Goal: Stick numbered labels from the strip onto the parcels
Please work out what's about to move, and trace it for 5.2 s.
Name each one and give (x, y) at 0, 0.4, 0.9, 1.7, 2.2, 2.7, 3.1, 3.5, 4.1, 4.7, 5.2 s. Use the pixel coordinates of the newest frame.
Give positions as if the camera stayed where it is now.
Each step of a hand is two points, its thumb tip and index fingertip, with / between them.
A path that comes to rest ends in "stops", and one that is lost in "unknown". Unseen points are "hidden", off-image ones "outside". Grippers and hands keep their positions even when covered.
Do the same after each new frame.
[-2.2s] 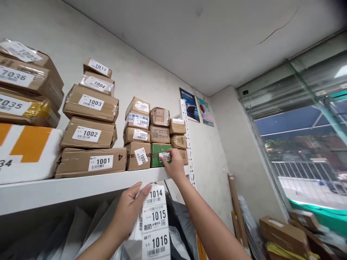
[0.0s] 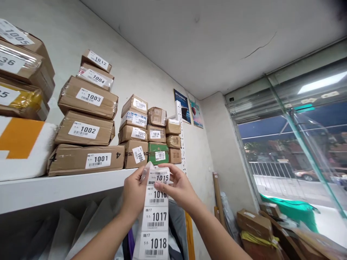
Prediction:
strip of numbered labels: (156, 217) (169, 223) (164, 205) (142, 205) (169, 222) (184, 208) (179, 208) (182, 204) (183, 194) (182, 193) (182, 190)
label 1015: (159, 177) (169, 174) (153, 153) (157, 117) stops
label 1016: (158, 196) (170, 190) (159, 167) (145, 176) (166, 177) (175, 154) stops
label 1017: (156, 218) (172, 208) (165, 181) (143, 194) (168, 194) (178, 178) (173, 179) (176, 168) (175, 142) stops
label 1018: (155, 245) (174, 230) (170, 195) (144, 215) (170, 213) (181, 191) (177, 192) (179, 179) (175, 160) (176, 159) (174, 154)
label 1018: (171, 245) (175, 254) (174, 213) (174, 227) (173, 236) (185, 205) (181, 206) (181, 192) (179, 171) (180, 172) (179, 167)
label 1019: hidden hidden (178, 235) (177, 250) outside (190, 221) (185, 220) (187, 205) (183, 182) (183, 182) (183, 178)
label 1020: hidden hidden hidden hidden hidden (195, 236) (188, 233) (191, 218) (187, 194) (186, 192) (187, 190)
label 1011: hidden hidden hidden hidden hidden hidden hidden (194, 235) (190, 207) (188, 206) (189, 203)
left hand: (153, 169)/(156, 171) (166, 174)/(166, 169) (160, 153)/(155, 160) (142, 178)/(142, 180) (168, 175)/(165, 181) (180, 179)/(178, 182) (174, 180)/(174, 188) (176, 167)/(172, 177) (177, 165)/(175, 176) (176, 159)/(173, 165) (176, 155)/(174, 155)
right hand: (156, 186)/(159, 168) (171, 176)/(173, 171) (161, 145)/(161, 146) (159, 120)/(157, 116) (170, 178)/(170, 172) (180, 154)/(179, 155) (175, 160)/(177, 156) (179, 166)/(179, 165) (176, 142)/(178, 138) (178, 160)/(178, 155) (178, 153)/(180, 152)

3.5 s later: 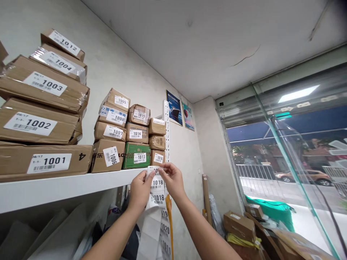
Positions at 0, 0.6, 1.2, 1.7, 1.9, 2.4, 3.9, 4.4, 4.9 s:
strip of numbered labels: (157, 213) (159, 201) (158, 201) (158, 197) (159, 194) (164, 194) outside outside outside
label 1017: (155, 171) (159, 143) stops
label 1018: (157, 184) (155, 162) (155, 162) (154, 156) (153, 155) (160, 126) stops
label 1018: (158, 199) (157, 174) (157, 175) (158, 171) (156, 166) (161, 160) hidden hidden outside
label 1019: (163, 214) (161, 187) (159, 188) (161, 183) (161, 178) (165, 172) hidden hidden hidden
label 1020: (165, 230) (163, 201) (162, 199) (163, 196) (165, 189) (167, 187) hidden hidden hidden
label 1011: (166, 250) (166, 216) (162, 215) (164, 211) (167, 202) (169, 202) hidden hidden hidden
label 1012: hidden (168, 232) (164, 232) (165, 227) (169, 216) (171, 218) hidden hidden hidden
left hand: (154, 170)/(150, 181) (156, 169)/(154, 180) (154, 161)/(151, 168) (155, 157)/(154, 157) (153, 153)/(150, 163) (158, 169)/(158, 170) outside outside outside
right hand: (158, 169)/(159, 168) (159, 143)/(161, 139) (156, 162)/(157, 157) (158, 155)/(161, 154) (157, 151)/(158, 150) (163, 125)/(164, 125) unknown

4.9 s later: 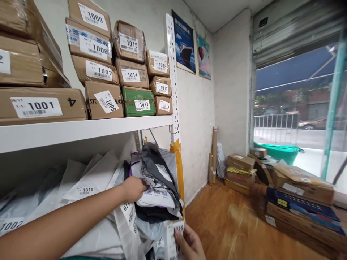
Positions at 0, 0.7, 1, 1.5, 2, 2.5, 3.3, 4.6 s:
strip of numbered labels: (173, 240) (162, 199) (165, 195) (166, 195) (152, 205) (148, 222) (176, 242) (157, 215)
label 1018: (177, 230) (162, 181) (165, 181) (165, 182) (152, 188) (148, 196) (148, 195) hidden
label 1019: hidden (162, 190) (166, 191) (166, 191) (153, 202) (160, 208) (173, 219) hidden
label 1020: hidden (163, 202) (167, 201) (167, 201) (154, 216) (148, 224) (176, 238) (152, 193)
label 1011: hidden (164, 209) hidden hidden hidden (149, 240) (178, 257) hidden
white and purple mailer bag: (152, 189) (144, 174) (146, 174) (146, 174) (144, 170) (142, 186) stops
dark gray mailer bag: (158, 170) (164, 159) (164, 159) (164, 159) (164, 159) (164, 159) (159, 168) (159, 172)
left hand: (142, 190)/(147, 189) (140, 196)/(147, 181) (136, 203)/(145, 185) (133, 203)/(145, 185) (146, 184)/(150, 191) (146, 194)/(145, 196) (145, 182)/(151, 169) (144, 183)/(145, 179)
right hand: (175, 229)/(169, 225) (162, 180)/(163, 185) (165, 181)/(165, 185) (166, 182)/(164, 181) (155, 186)/(153, 195) (148, 197)/(152, 206) (176, 218)/(175, 218) (150, 196)/(156, 202)

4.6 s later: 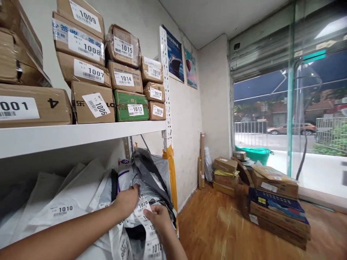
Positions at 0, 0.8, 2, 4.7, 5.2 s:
strip of numbered labels: (149, 231) (145, 222) outside hidden hidden
label 1020: (143, 205) hidden (143, 188) hidden hidden
label 1011: hidden (141, 196) (192, 258) outside hidden
label 1013: (155, 250) (147, 225) hidden hidden hidden
left hand: (135, 194)/(135, 190) (141, 186)/(136, 189) (143, 192)/(138, 184) unknown
right hand: (142, 209)/(148, 216) (143, 185)/(144, 190) (192, 250)/(194, 259) outside outside

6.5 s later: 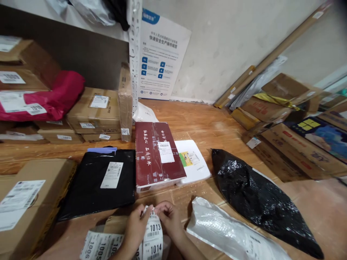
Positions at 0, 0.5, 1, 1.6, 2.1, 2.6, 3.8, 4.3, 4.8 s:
strip of numbered labels: (152, 237) (141, 259) outside outside outside outside hidden hidden outside
label 1012: (153, 212) (166, 187) hidden hidden hidden hidden hidden hidden hidden
label 1013: (153, 230) hidden hidden outside outside outside (77, 225) (90, 217) hidden
label 1014: (154, 251) hidden hidden outside outside outside hidden hidden outside
left hand: (154, 205)/(148, 217) outside unknown
right hand: (155, 208)/(156, 210) (165, 184)/(167, 185) outside outside/(25, 256) outside outside (78, 219)/(87, 222) (88, 215)/(96, 219) outside

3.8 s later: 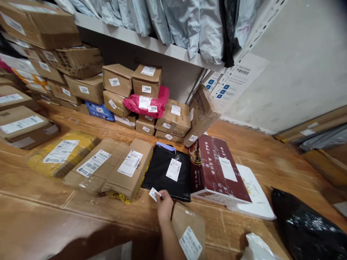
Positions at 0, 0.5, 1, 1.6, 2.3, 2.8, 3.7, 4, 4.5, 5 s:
strip of numbered labels: hidden hidden (130, 231) (111, 259) outside (87, 257) (68, 245) (62, 237) (44, 248) (40, 247)
label 1014: hidden hidden (133, 210) (114, 227) (118, 197) (123, 192) stops
label 1015: hidden hidden (133, 233) (115, 250) (93, 242) (95, 238) (75, 218) (65, 209) (88, 198) (91, 195)
right hand: (157, 190)/(158, 195) (159, 191)/(161, 197) (135, 208)/(136, 197) (119, 223)/(118, 217) (124, 196)/(123, 198) (127, 189)/(129, 194) (79, 219)/(86, 214) (75, 207)/(75, 205) (92, 196)/(95, 198) (94, 196)/(95, 205)

